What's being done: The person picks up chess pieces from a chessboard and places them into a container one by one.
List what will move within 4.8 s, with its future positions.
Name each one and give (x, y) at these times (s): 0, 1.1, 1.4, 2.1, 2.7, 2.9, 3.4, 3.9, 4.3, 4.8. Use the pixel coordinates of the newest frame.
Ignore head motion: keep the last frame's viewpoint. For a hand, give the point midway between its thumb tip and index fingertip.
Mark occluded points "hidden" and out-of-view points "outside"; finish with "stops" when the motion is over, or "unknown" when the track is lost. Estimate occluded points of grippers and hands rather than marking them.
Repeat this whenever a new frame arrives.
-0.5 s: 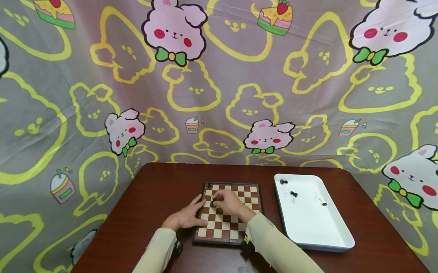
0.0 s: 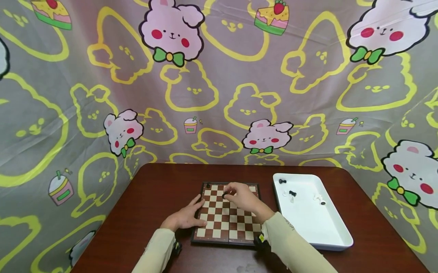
black chess piece: (224, 196) (276, 186) (288, 186) (295, 182) stops
right hand: (223, 195) (278, 184) (289, 184) (301, 187) (286, 181) (272, 179) (240, 181) (222, 184) (213, 184) (207, 186)

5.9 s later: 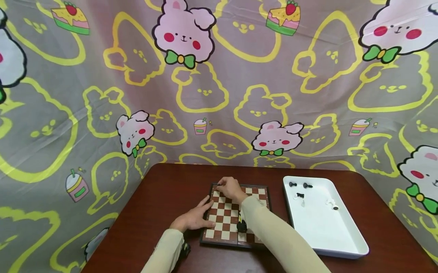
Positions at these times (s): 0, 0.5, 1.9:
black chess piece: (218, 185) (236, 186) (314, 190)
right hand: (218, 187) (235, 186) (313, 189)

